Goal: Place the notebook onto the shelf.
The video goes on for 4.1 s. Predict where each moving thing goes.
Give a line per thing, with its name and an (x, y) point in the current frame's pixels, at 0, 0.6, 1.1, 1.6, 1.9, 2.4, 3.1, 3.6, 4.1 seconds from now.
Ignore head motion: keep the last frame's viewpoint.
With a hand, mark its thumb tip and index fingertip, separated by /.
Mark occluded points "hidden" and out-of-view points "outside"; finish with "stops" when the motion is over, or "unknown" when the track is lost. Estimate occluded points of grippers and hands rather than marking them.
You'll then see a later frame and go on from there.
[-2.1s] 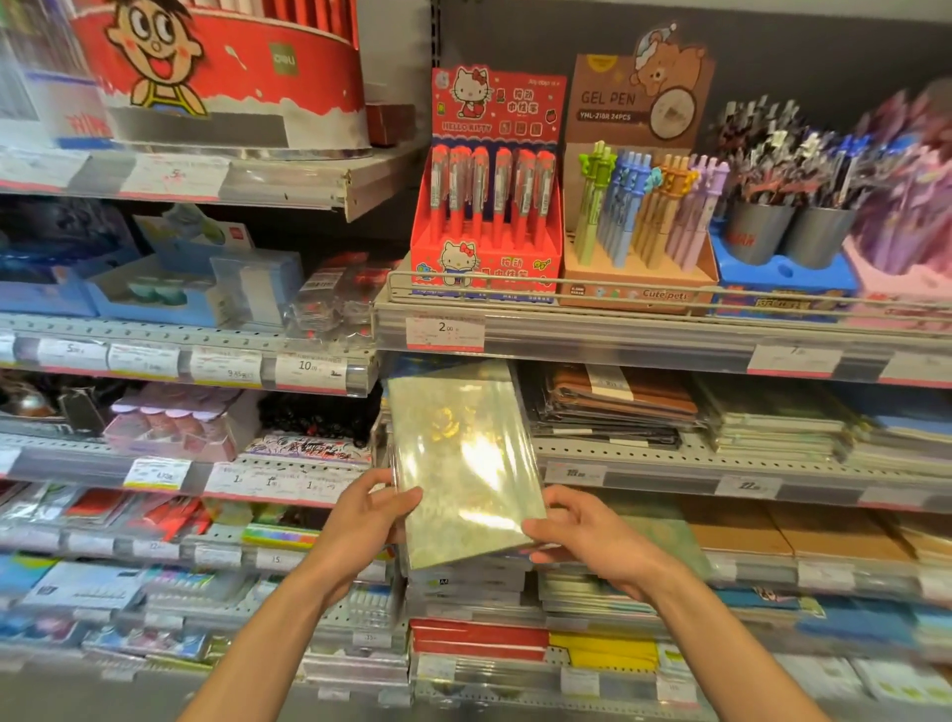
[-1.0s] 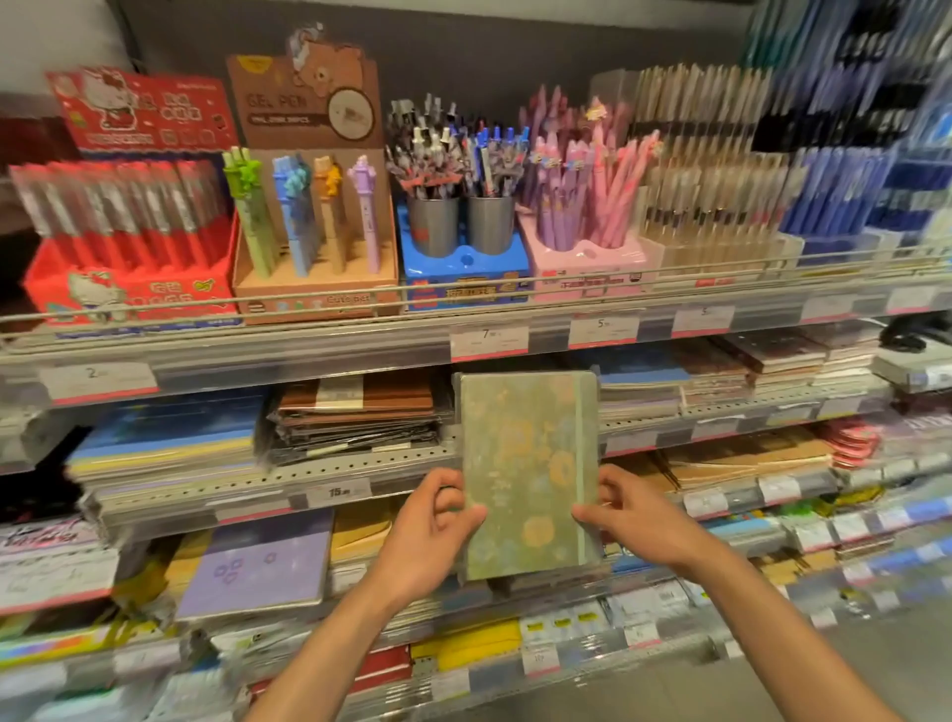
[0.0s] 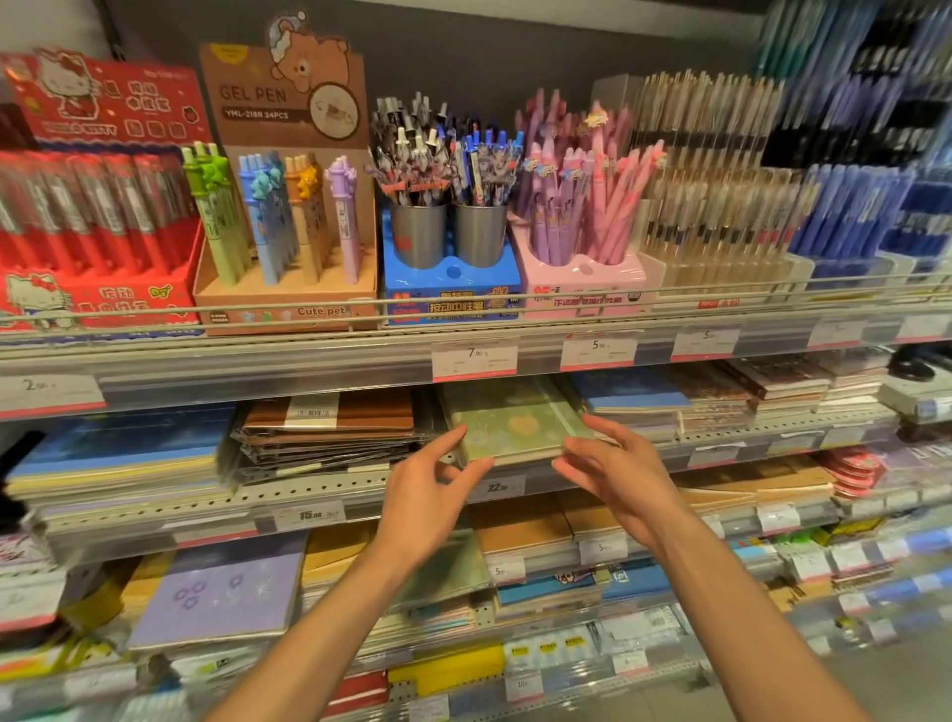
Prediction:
green floral notebook: (513, 418) (502, 406) (500, 394) stops
purple floral notebook: (223, 588) (223, 588) (223, 588) (223, 588) (223, 588) (203, 594) (216, 641) (196, 678) (123, 628)
left hand: (490, 454)/(464, 414) (470, 449)/(459, 420) (469, 430)/(462, 412) (279, 557)/(288, 529) (109, 607)/(122, 591) (135, 614)/(157, 589) (155, 627)/(158, 611) (120, 709)/(118, 712) (21, 664)/(24, 661)
right hand: (567, 443)/(577, 417) (546, 433)/(549, 413) (541, 420)/(545, 399) (424, 543)/(424, 519) (299, 607)/(302, 587) (264, 580)/(277, 572) (268, 621)/(290, 605) (253, 693)/(269, 663) (209, 631)/(219, 586)

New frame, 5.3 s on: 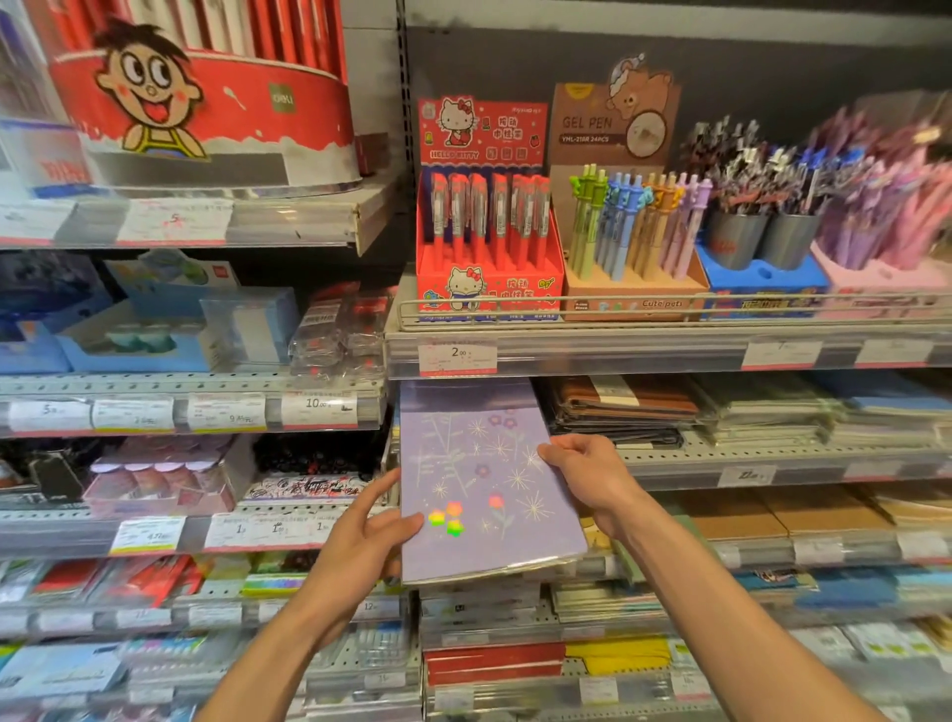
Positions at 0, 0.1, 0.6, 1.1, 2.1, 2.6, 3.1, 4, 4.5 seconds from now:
purple floral notebook: (483, 479) (482, 473) (484, 442) (485, 431) (464, 406) stops
left hand: (419, 518)/(407, 468) (415, 509)/(404, 463) (421, 449)/(408, 426) (449, 480)/(445, 444) (429, 466)/(432, 417) (442, 460)/(436, 420) (421, 552)/(427, 536) (624, 547)/(621, 534) (625, 528)/(611, 518)
right hand: (537, 448)/(533, 457) (540, 441)/(534, 446) (543, 467)/(547, 449) (526, 482)/(537, 432) (504, 424)/(505, 400) (508, 437)/(522, 404) (540, 568)/(546, 555) (758, 540)/(746, 534) (691, 514)/(690, 528)

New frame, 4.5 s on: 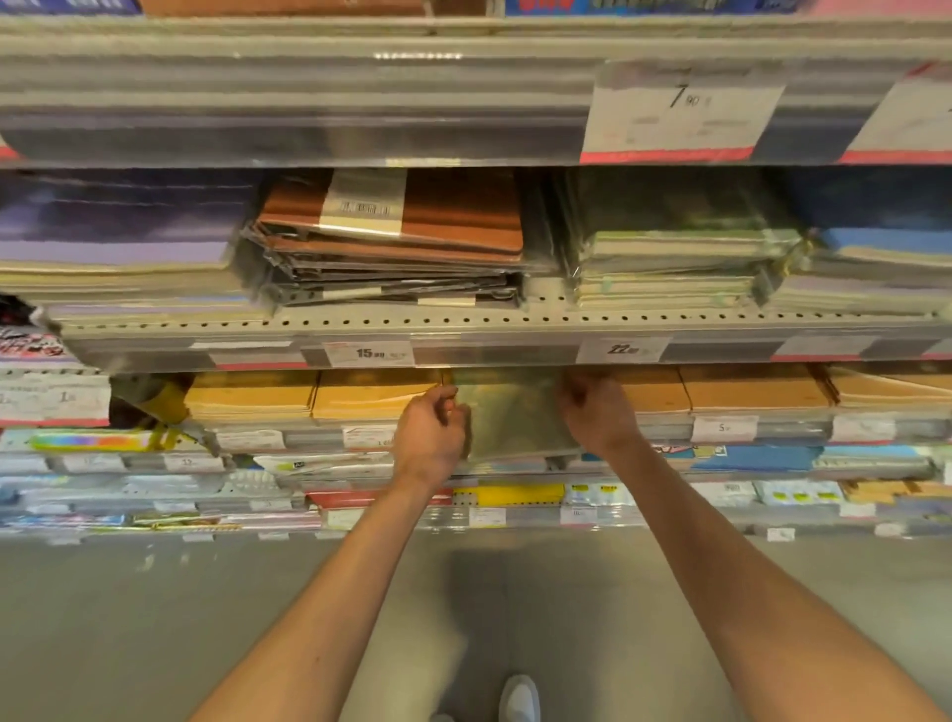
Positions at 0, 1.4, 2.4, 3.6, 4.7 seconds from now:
green floral notebook: (515, 412) (529, 508) (734, 357) (760, 259) (700, 210)
left hand: (462, 403)/(455, 387) (465, 507)/(460, 512) (667, 307)/(661, 319) (685, 338)/(635, 235) (647, 238)/(587, 255)
right hand: (562, 385)/(562, 400) (613, 537)/(625, 491) (831, 323)/(825, 292) (864, 347)/(877, 243) (767, 237)/(770, 210)

